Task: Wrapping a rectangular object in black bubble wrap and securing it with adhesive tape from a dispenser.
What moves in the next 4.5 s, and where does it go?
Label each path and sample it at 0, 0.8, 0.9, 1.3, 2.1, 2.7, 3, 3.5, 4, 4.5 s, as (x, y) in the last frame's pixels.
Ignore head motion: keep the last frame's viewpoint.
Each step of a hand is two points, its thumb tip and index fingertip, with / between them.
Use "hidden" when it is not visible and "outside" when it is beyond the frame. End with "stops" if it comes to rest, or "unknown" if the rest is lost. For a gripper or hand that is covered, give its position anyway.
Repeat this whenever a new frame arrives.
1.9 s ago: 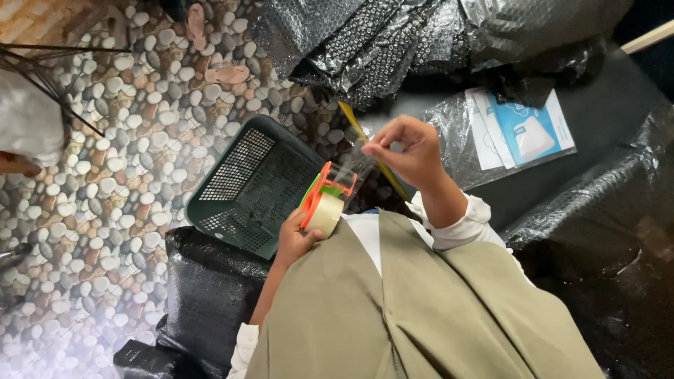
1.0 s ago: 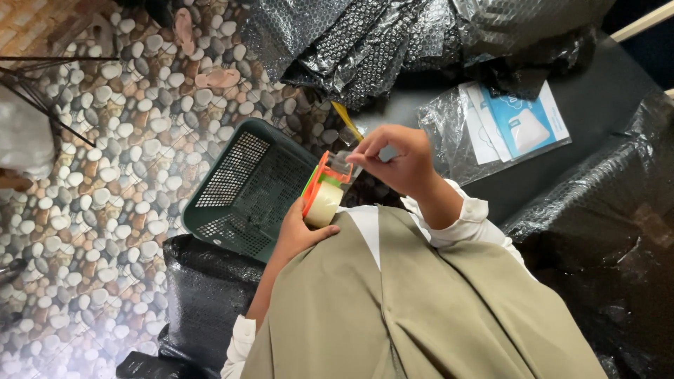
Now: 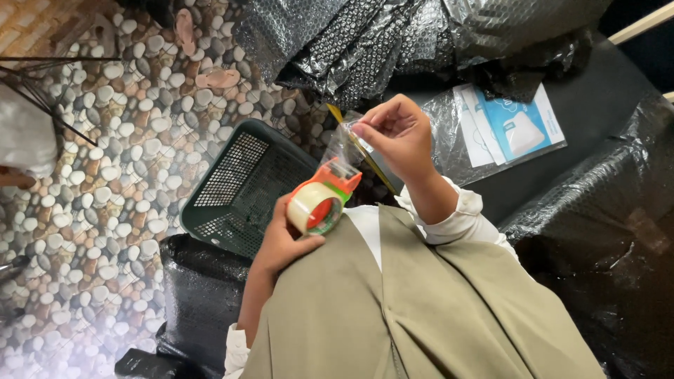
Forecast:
orange and green tape dispenser: (321, 199) (311, 195) (320, 194) (322, 193) (317, 195) (304, 197) (312, 205) (310, 215) (310, 230) (318, 229)
clear tape strip: (345, 142) (341, 149) (346, 145) (346, 146) (334, 153) (357, 174) (371, 168) (367, 169) hidden hidden
left hand: (328, 242)/(300, 194) (320, 227)/(297, 231) (316, 223)/(307, 225) (319, 227)/(313, 226) (312, 220)/(302, 227) (309, 233)/(294, 236) (310, 235)/(299, 239) (304, 247)/(302, 241) (308, 261)/(304, 257) (327, 254)/(307, 261)
right hand: (353, 127)/(373, 124) (354, 126)/(371, 122) (355, 123)/(369, 116) (354, 129)/(362, 108) (335, 139)/(338, 129) (364, 166)/(374, 155) (380, 160)/(393, 153) (375, 168)/(401, 152) (327, 219)/(330, 208) (346, 213)/(352, 217)

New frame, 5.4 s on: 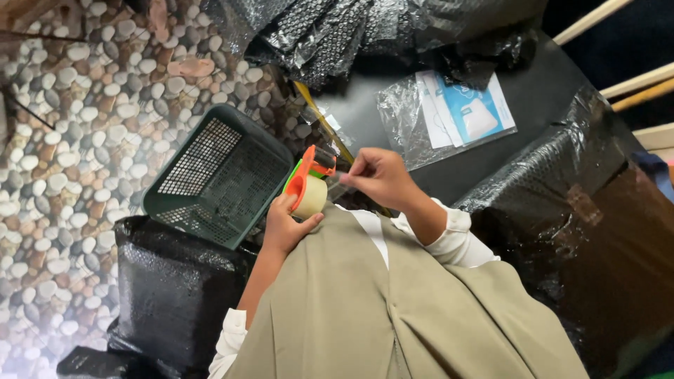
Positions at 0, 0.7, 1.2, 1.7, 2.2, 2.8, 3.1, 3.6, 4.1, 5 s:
orange and green tape dispenser: (309, 183) (303, 202) (309, 211) (310, 214) (298, 206) (297, 195) (295, 189) (289, 192) (301, 192) (309, 208)
clear tape strip: (336, 187) (337, 177) (336, 172) (335, 190) (345, 170) (347, 164) stops
left hand: (324, 216)/(302, 212) (309, 221)/(287, 233) (305, 236)/(289, 241) (306, 241)/(290, 240) (297, 241)/(280, 240) (293, 225)/(284, 231) (295, 219)/(282, 225) (304, 219)/(282, 227) (317, 234)/(290, 222) (303, 233)/(298, 230)
right hand: (343, 178)/(352, 175) (354, 162)/(367, 159) (340, 157)/(349, 153) (333, 186)/(339, 186) (353, 164)/(361, 163) (347, 147)/(362, 141) (313, 166)/(316, 149) (316, 171)/(320, 172) (324, 186)/(331, 186) (357, 144)/(370, 148)

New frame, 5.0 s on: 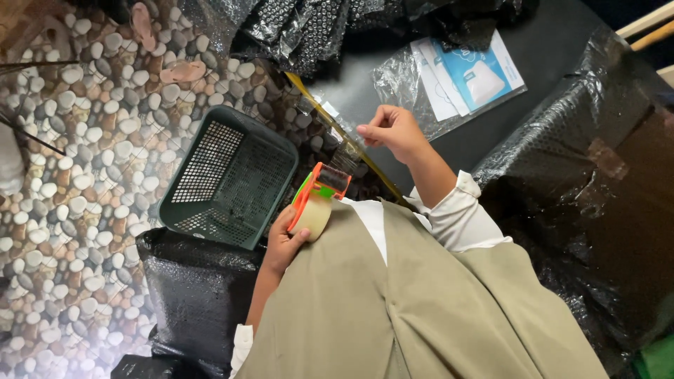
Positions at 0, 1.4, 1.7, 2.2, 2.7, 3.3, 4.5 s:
orange and green tape dispenser: (316, 201) (328, 206) (330, 207) (328, 212) (326, 208) (326, 205) (341, 190)
clear tape strip: (348, 156) (362, 166) (360, 168) (353, 185) (357, 176) (370, 163) hidden
left hand: (314, 228)/(308, 224) (317, 231)/(304, 240) (317, 233)/(304, 241) (323, 241)/(311, 245) (316, 242)/(306, 243) (313, 230)/(305, 236) (339, 218)/(326, 222)
right hand: (357, 128)/(370, 131) (368, 146)/(381, 148) (366, 150)/(378, 151) (346, 177)/(355, 180) (363, 173)/(372, 174) (370, 158)/(395, 156) (372, 176)/(378, 174)

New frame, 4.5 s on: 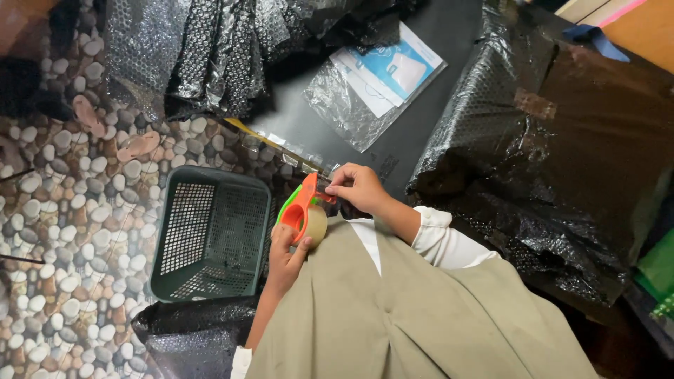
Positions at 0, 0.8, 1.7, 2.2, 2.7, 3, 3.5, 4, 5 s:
orange and green tape dispenser: (303, 212) (298, 217) (299, 214) (304, 217) (301, 223) (292, 224) (285, 227) (301, 156) (339, 98)
clear tape strip: hidden hidden (328, 191) (325, 179) (323, 195) (333, 199) (346, 190) stops
left hand: (309, 238)/(299, 247) (305, 234)/(291, 247) (310, 235)/(287, 244) (305, 240)/(284, 250) (300, 248)/(283, 254) (301, 255)/(278, 256) (283, 256)/(269, 260) (315, 177)/(294, 177) (248, 160)/(245, 161)
right hand: (329, 189)/(333, 186) (319, 209)/(327, 201) (338, 172)/(348, 172) (325, 160)/(335, 159) (320, 195)/(324, 193) (329, 194)/(336, 195) (349, 184)/(360, 179) (368, 205)/(372, 198) (354, 199)/(356, 195)

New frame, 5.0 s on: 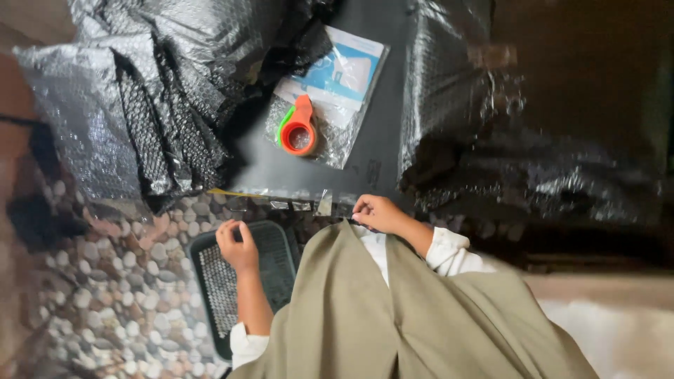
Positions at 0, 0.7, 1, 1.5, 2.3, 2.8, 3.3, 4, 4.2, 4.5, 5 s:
black bubble-wrapped rectangular package: (537, 100) (537, 100) (537, 100) (537, 100) (537, 100) (537, 100) (545, 75) (537, 78) (534, 73) (535, 67) (539, 80)
left hand: (241, 223)/(240, 225) (379, 182)/(380, 176) (501, 197)/(511, 181) (480, 198)/(493, 145) (483, 159)/(486, 147) (541, 140)/(556, 132) (521, 137)/(544, 119) (379, 169)/(380, 157) (286, 215)/(277, 210) (241, 218)/(240, 220) (239, 198)/(233, 202)
right hand: (354, 217)/(354, 212) (487, 196)/(485, 191) (540, 167)/(535, 156) (523, 209)/(531, 154) (559, 130)/(560, 129) (553, 121)/(577, 111) (545, 170)/(555, 151) (531, 147)/(546, 116) (530, 142)/(541, 115) (537, 140)/(547, 114) (537, 148)/(548, 118)

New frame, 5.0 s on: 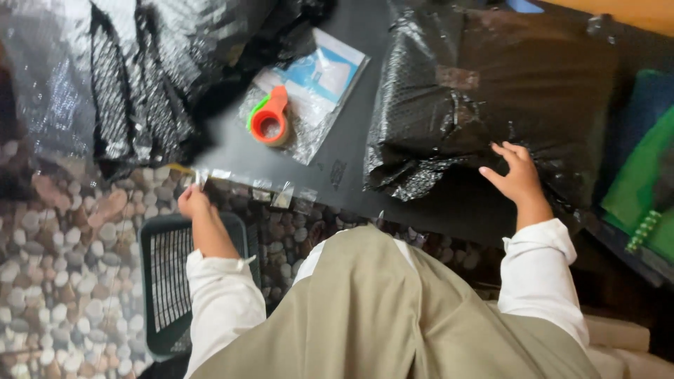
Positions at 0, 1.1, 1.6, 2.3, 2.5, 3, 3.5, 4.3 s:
black bubble-wrapped rectangular package: (490, 111) (471, 100) (466, 99) (462, 98) (466, 97) (474, 107) (477, 107) (481, 105)
clear tape strip: (200, 179) (488, 175) (482, 151) (477, 150) (478, 149) hidden hidden hidden
left hand: (196, 180)/(190, 182) (491, 163)/(494, 160) (475, 134)/(476, 134) (471, 157)/(481, 146) (465, 162)/(478, 143) (397, 154)/(395, 137) (374, 161)/(354, 156) (380, 181)/(393, 167)
right hand: (481, 171)/(494, 145) (510, 172)/(519, 133) (494, 160)/(504, 139) (479, 160)/(486, 139) (487, 158)/(491, 137) (480, 176)/(501, 143) (399, 170)/(391, 163) (404, 159)/(403, 168)

